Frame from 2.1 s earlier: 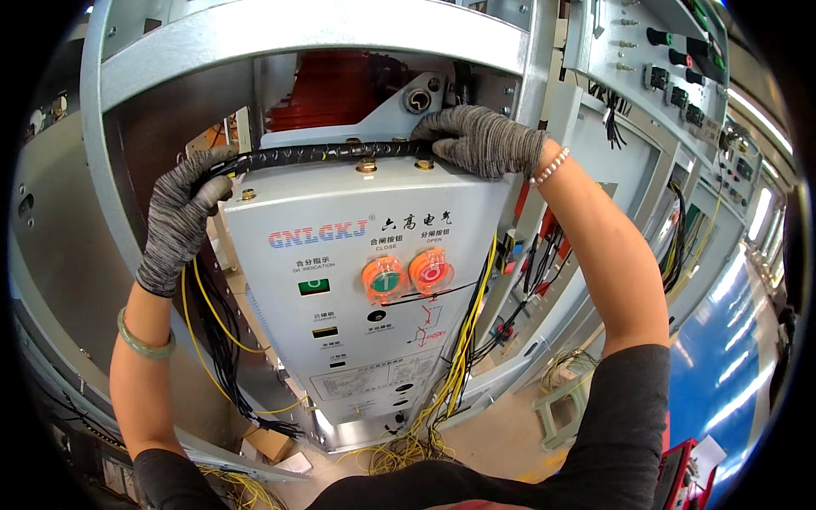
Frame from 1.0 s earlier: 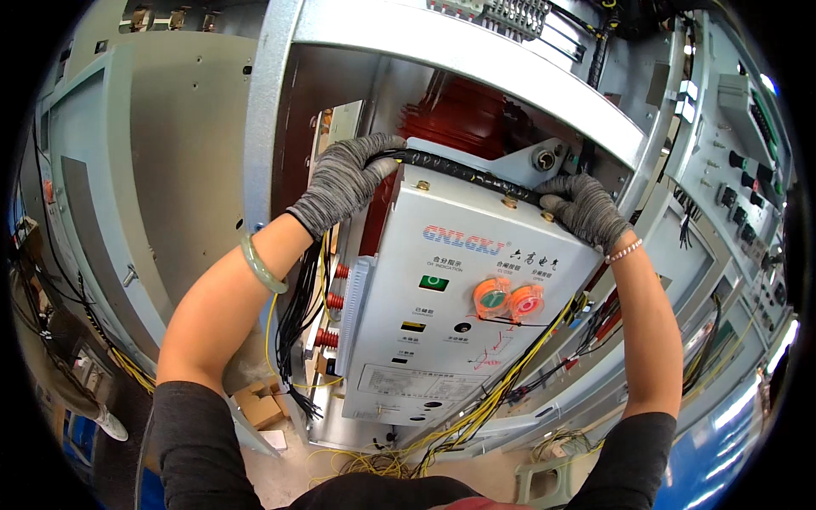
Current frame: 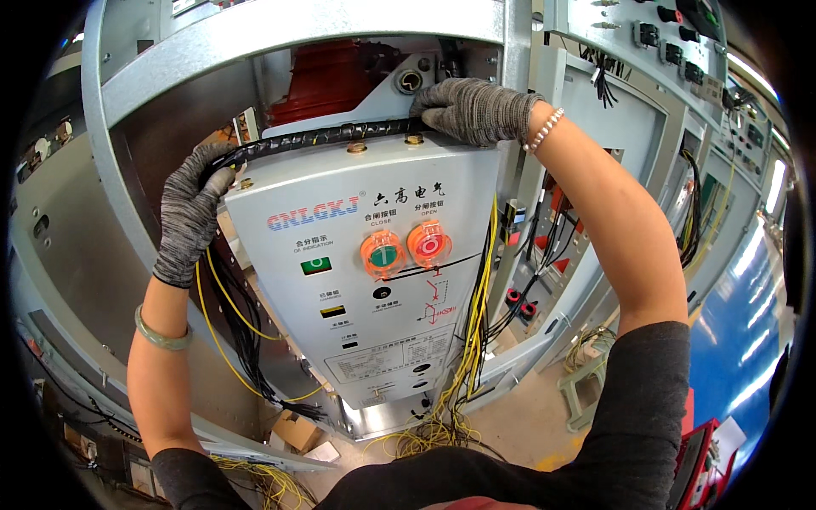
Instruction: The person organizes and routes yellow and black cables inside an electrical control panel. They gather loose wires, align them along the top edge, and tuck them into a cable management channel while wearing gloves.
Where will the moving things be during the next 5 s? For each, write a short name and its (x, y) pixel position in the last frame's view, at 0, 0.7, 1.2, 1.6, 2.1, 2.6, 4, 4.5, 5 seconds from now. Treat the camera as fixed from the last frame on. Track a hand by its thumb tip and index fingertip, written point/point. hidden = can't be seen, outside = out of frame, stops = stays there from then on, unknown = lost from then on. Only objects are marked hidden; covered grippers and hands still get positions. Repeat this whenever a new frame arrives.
black and yellow wire harness with spiral wrap: (274, 145) (275, 150) (265, 151) (278, 145) (288, 137) (302, 129) (278, 142) (278, 138) (282, 135)
left hand: (228, 174)/(233, 150) (230, 175)/(235, 153) (227, 174)/(234, 153) (248, 165)/(249, 145) (251, 163)/(256, 140) (256, 166)/(258, 139) (248, 164)/(248, 145) (236, 162)/(237, 143) (242, 155)/(243, 139)
right hand: (425, 116)/(420, 116) (458, 104)/(449, 91) (448, 117)/(451, 113) (454, 120)/(469, 113) (456, 120)/(466, 114) (467, 122)/(466, 110) (457, 115)/(464, 105) (469, 115)/(457, 105) (455, 107)/(449, 102)

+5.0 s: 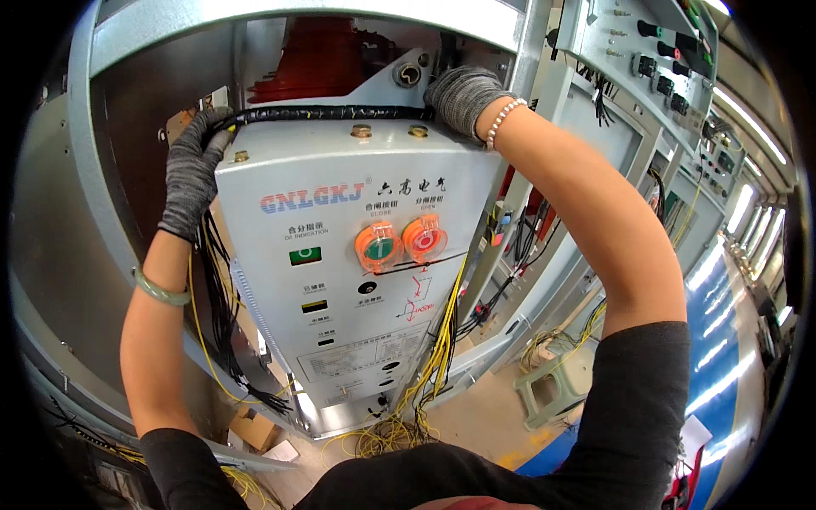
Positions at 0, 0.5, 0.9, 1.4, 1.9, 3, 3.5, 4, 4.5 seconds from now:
black and yellow wire harness with spiral wrap: (270, 115) (268, 118) (257, 121) (259, 122) (232, 137) (244, 127) (236, 142) (218, 132) (212, 127)
left hand: (224, 132)/(227, 115) (224, 137)/(226, 120) (223, 142)/(223, 122) (228, 141)/(228, 119) (215, 139)/(215, 126) (237, 138)/(236, 148) (245, 160)/(236, 148) (218, 153)/(197, 138) (207, 171)/(190, 156)
right hand: (449, 108)/(442, 102) (447, 101)/(438, 96) (445, 108)/(425, 98) (394, 109)/(393, 104) (248, 121)/(255, 113) (251, 118)/(251, 110) (254, 118)/(256, 112) (248, 114)/(250, 95) (240, 108)/(252, 96)

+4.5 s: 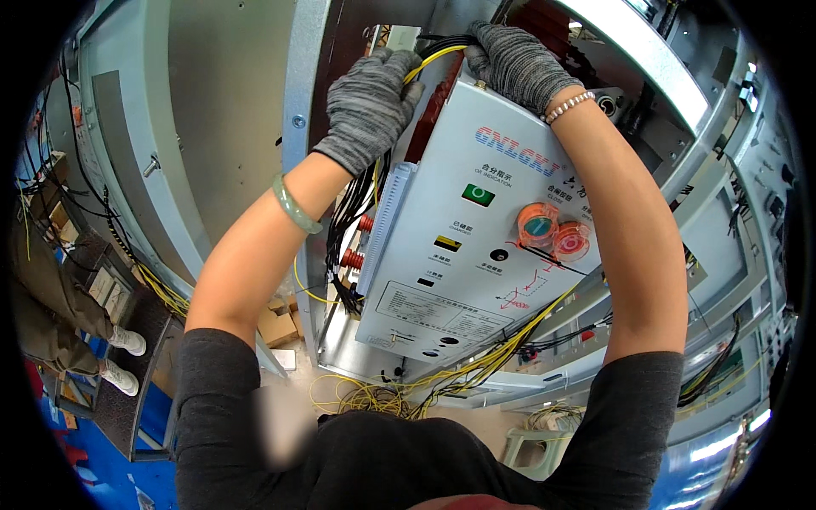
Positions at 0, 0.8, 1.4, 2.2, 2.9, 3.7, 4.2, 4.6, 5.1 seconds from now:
black and yellow wire harness with spiral wrap: (436, 48) (457, 44) (404, 91) (381, 146) (409, 102) (404, 108) (418, 62) (450, 59) (403, 96)
left hand: (416, 80)/(406, 59) (443, 82)/(449, 50) (425, 157)/(425, 143) (378, 280)/(373, 277) (369, 312)/(369, 323) (412, 185)/(416, 141) (456, 126)/(472, 92) (446, 131)/(462, 97) (414, 159)/(421, 128)
right hand: (468, 49)/(478, 45) (472, 47)/(483, 44) (479, 53)/(479, 40) (491, 51)/(485, 40) (479, 63)/(481, 52) (486, 60)/(486, 49) (523, 40)/(511, 32) (512, 44)/(493, 35) (476, 58)/(473, 47)

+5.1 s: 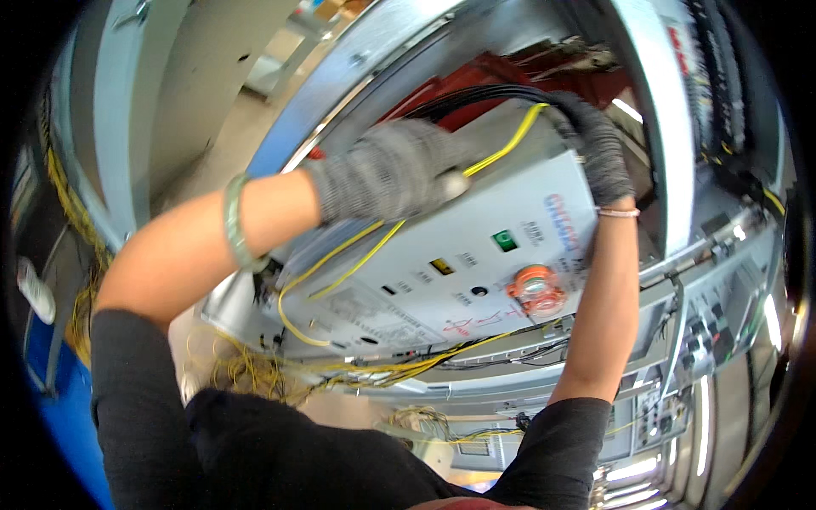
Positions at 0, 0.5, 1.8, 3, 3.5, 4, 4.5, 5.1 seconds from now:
black and yellow wire harness with spiral wrap: (465, 98) (506, 90) (408, 130) (425, 133) (428, 130) (399, 181) (521, 96) (524, 92)
left hand: (460, 175)/(473, 144) (497, 94)/(501, 72) (524, 91)/(534, 81) (518, 88)/(512, 70) (532, 91)/(534, 88) (530, 120)/(535, 101) (519, 112)/(513, 80) (521, 95)/(513, 78)
right hand: (550, 108)/(548, 93) (542, 110)/(540, 103) (546, 113)/(539, 101) (557, 107)/(552, 100) (562, 108)/(557, 101) (567, 107)/(565, 102) (556, 99)/(552, 89) (565, 107)/(561, 95)

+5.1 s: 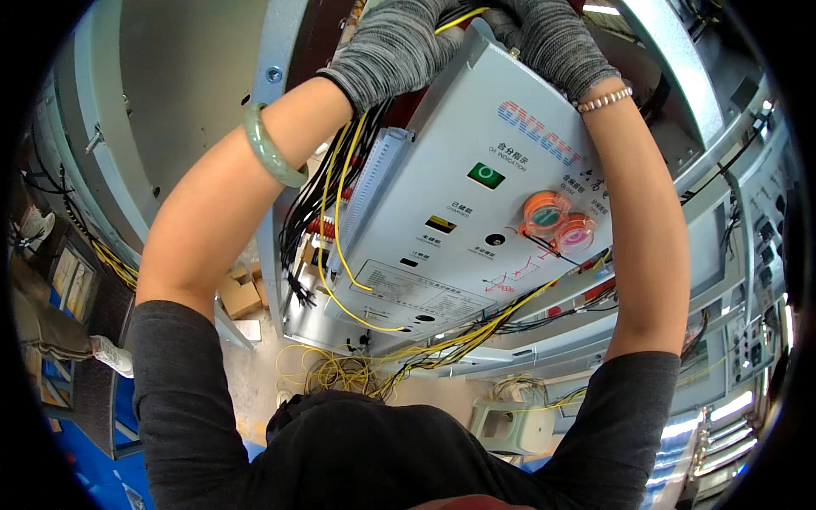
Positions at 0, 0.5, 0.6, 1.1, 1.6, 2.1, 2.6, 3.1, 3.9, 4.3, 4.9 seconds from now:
black and yellow wire harness with spiral wrap: (453, 18) (383, 132) (389, 142) (413, 67) (390, 124) (412, 83) (466, 13) (467, 14) (419, 47) (408, 57) (406, 68)
left hand: (452, 23)/(442, 11) (459, 46)/(457, 32) (464, 53)/(468, 45) (435, 7)/outside (452, 26)/(457, 9) (468, 19)/(460, 38) (470, 19)/(462, 33) (461, 32)/(438, 24) (435, 11)/outside (456, 4)/outside (454, 13)/(444, 23)
right hand: (498, 11)/(492, 2) (503, 5)/outside (504, 8)/outside (489, 11)/(494, 3) (485, 10)/(491, 3) (491, 12)/(493, 4) (483, 16)/(487, 7) (485, 18)/(487, 9) (482, 18)/(486, 11) (483, 21)/(478, 10) (491, 22)/(484, 11)

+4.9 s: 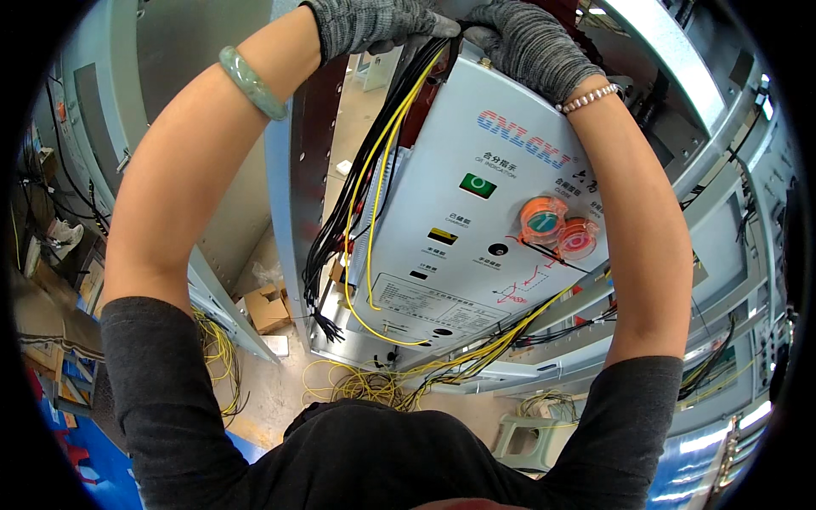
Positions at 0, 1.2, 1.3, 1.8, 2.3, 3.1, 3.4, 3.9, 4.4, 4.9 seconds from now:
black and yellow wire harness with spiral wrap: (403, 89) (377, 93) (376, 101) (413, 70) (396, 104) (360, 134) (379, 111) (400, 103) (392, 122) (391, 109)
left hand: (442, 32)/(436, 43) (463, 35)/(449, 13) (464, 40)/(450, 19) (431, 46)/(432, 40) (444, 39)/(437, 58) (443, 55)/(429, 39) (428, 52)/(436, 37) (444, 55)/(445, 38) (430, 49)/(442, 61) (433, 59)/(413, 59)

